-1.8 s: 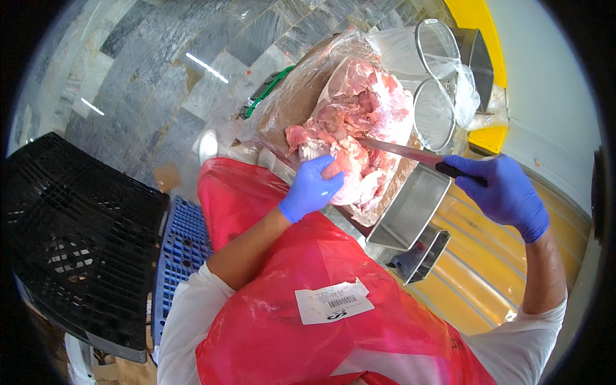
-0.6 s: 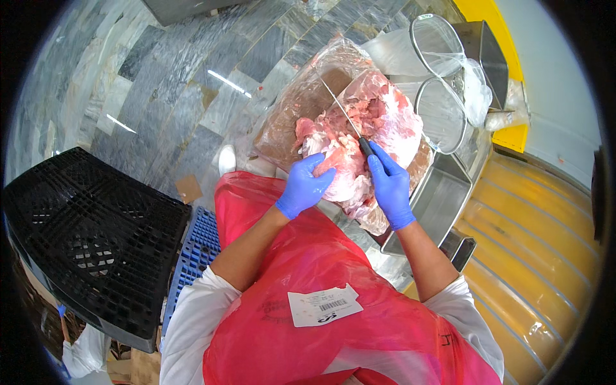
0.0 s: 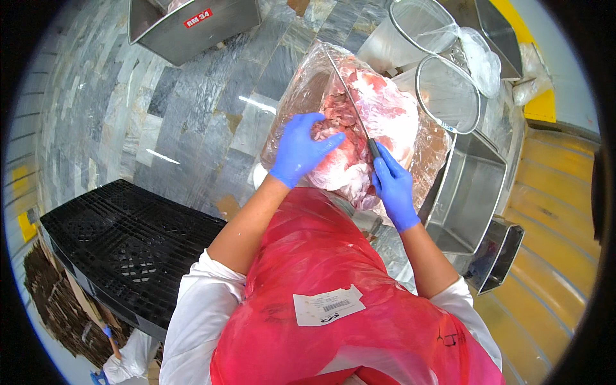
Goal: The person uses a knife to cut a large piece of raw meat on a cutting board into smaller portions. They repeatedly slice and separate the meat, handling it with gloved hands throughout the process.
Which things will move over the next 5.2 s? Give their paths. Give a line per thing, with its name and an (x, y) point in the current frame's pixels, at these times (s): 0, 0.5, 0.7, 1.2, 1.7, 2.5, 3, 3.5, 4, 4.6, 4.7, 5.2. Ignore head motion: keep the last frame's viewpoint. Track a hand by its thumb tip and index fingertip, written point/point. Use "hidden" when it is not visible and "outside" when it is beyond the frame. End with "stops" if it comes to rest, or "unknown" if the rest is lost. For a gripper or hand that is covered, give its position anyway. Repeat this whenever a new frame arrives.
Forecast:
black-handled butcher knife: (360, 118) (410, 169) (401, 147) (374, 141) (392, 158) (339, 95) (386, 120) (382, 146) (358, 133) (342, 91) (338, 91) (399, 140)
large piece of raw meat: (364, 135) (361, 135) (358, 134) (361, 138) (362, 138) (368, 143) (364, 142) (366, 142) (367, 138) (364, 146) (368, 152) (371, 147)
left hand: (334, 139)/(321, 123) (341, 168)/(334, 163) (341, 173)/(345, 167) (352, 183)/(356, 176) (348, 181)/(354, 172) (360, 186)/(363, 185) (349, 176)/(350, 172) (350, 185)/(350, 186) (355, 185)/(357, 183) (352, 186)/(345, 194) (353, 190)/(349, 193) (346, 188)/(337, 192)
right hand: (377, 163)/(375, 148) (446, 208)/(440, 182) (448, 180)/(431, 154) (416, 172)/(401, 142) (418, 191)/(407, 162) (349, 62)/(338, 64) (423, 117)/(406, 104) (414, 173)/(397, 148) (395, 136)/(386, 128) (341, 58)/(345, 56) (331, 61)/(340, 56) (453, 148)/(439, 127)

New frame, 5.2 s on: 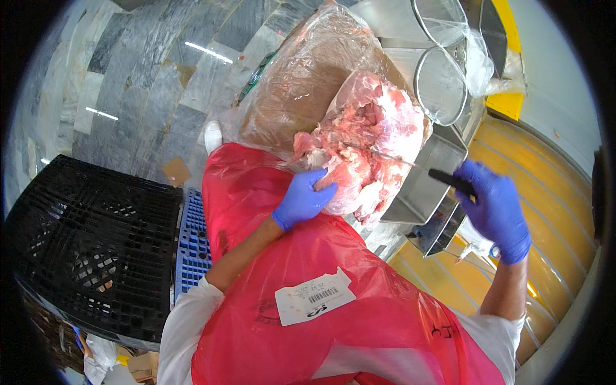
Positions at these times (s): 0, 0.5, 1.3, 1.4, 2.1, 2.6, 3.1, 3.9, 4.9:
black-handled butcher knife: (412, 165) (410, 172) (380, 157) (381, 156) (364, 97) (384, 115) (411, 161) (346, 115) (399, 167)
left hand: (334, 186)/(323, 187) (338, 187)/(325, 190) (341, 185)/(338, 181) (341, 184)/(338, 180) (344, 185)/(337, 181) (340, 180)/(331, 180) (342, 184)/(330, 185) (342, 184)/(332, 187) (343, 186)/(337, 181)
right hand: (462, 192)/(457, 170) (448, 212)/(437, 185) (412, 197)/(393, 168) (412, 194)/(391, 165) (398, 91)/(382, 81) (415, 119)/(403, 105) (449, 189)/(443, 171) (341, 94)/(355, 77) (426, 196)/(426, 178)

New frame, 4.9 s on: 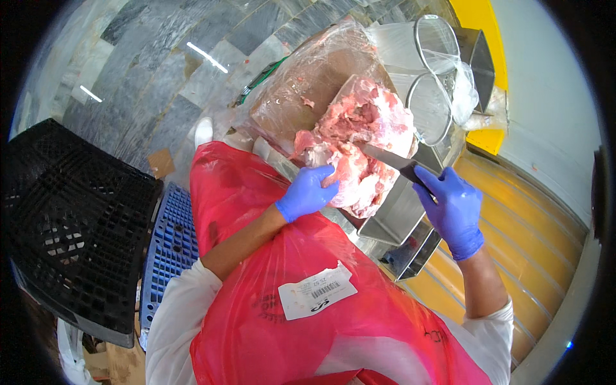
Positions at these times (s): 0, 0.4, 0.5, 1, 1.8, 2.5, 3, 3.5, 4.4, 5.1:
black-handled butcher knife: (397, 162) (373, 141) (366, 135) (333, 104) (386, 180) (371, 188) (366, 199) (379, 188) (383, 197) (397, 172)
left hand: (337, 184)/(330, 180) (344, 183)/(335, 182) (343, 182)/(335, 181) (340, 176)/(333, 167) (353, 152)/(358, 136) (427, 120)/(424, 112) (454, 113)/(456, 102) (341, 97)/(331, 73) (334, 155)/(319, 165) (344, 173)/(331, 182)
right hand: (420, 189)/(421, 173) (390, 138)/(396, 134) (361, 111)/(366, 106) (321, 78)/(322, 63) (396, 215)/(408, 201) (375, 221)/(383, 213) (363, 232)/(368, 227) (373, 220)/(379, 216) (386, 240)/(397, 230) (419, 199)/(425, 188)

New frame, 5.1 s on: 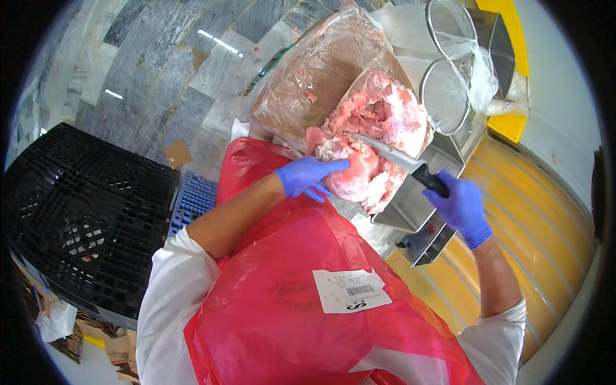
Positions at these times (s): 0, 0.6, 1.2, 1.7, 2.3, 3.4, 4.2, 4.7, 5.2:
black-handled butcher knife: (404, 162) (377, 155) (400, 203) (374, 216) (392, 172) hidden hidden hidden hidden
large piece of raw meat: (372, 141) (368, 138) (369, 137) (361, 133) (369, 134) (375, 129) (376, 123) (376, 123) (397, 139)
left hand: (349, 163)/(339, 171) (348, 164)/(337, 173) (339, 118)/(328, 103) (301, 99)/(306, 105) (341, 131)/(318, 130) (325, 138)/(323, 134) (340, 149)/(331, 143) (332, 147)/(320, 141) (373, 170)/(359, 177)
right hand: (427, 191)/(434, 179) (397, 180)/(396, 187) (409, 251)/(413, 246) (378, 254)/(380, 255) (384, 184)/(392, 179) (357, 172)/(363, 159) (364, 177)/(365, 170) (363, 180)/(368, 176) (416, 171)/(417, 172)

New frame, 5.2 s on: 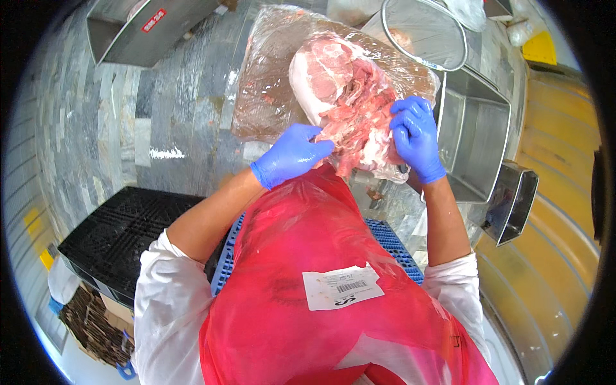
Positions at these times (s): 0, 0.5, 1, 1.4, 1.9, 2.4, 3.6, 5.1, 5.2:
black-handled butcher knife: hidden hidden (407, 154) (407, 154) (407, 154) (407, 154) (390, 134) (473, 182) (476, 176)
large piece of raw meat: (347, 101) (359, 95) (354, 98) (359, 89) (374, 79) (372, 80) (374, 92) stops
left hand: (332, 143)/(326, 156) (358, 149)/(351, 158) (370, 151)/(362, 158) (382, 130)/(372, 140) (384, 110)/(378, 117) (373, 119)/(373, 111) (360, 45)/(366, 34) (351, 75)/(354, 63) (351, 77)/(354, 64)
right hand: (396, 125)/(396, 126) (368, 135)/(404, 109) (393, 121)/(409, 97) (404, 99)/(410, 81) (410, 104)/(420, 75) (414, 99)/(414, 77) (385, 161)/(399, 155) (491, 238)/(503, 219) (500, 231)/(510, 215)

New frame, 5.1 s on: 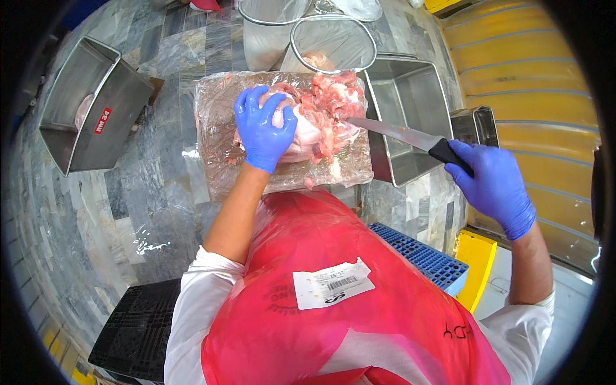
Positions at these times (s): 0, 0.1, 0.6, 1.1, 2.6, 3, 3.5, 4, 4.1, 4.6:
black-handled butcher knife: (416, 139) (414, 131) (397, 143) (380, 165) (408, 163) (397, 131) (394, 109) (394, 90) (395, 90) (400, 123)
right hand: (452, 168)/(454, 149) (454, 158)/(456, 142) (424, 171)/(426, 154) (395, 195)/(399, 181) (440, 213)/(442, 187) (443, 177)/(431, 149) (452, 139)/(433, 118) (446, 105)/(423, 91) (445, 105)/(422, 90) (431, 142)/(420, 125)

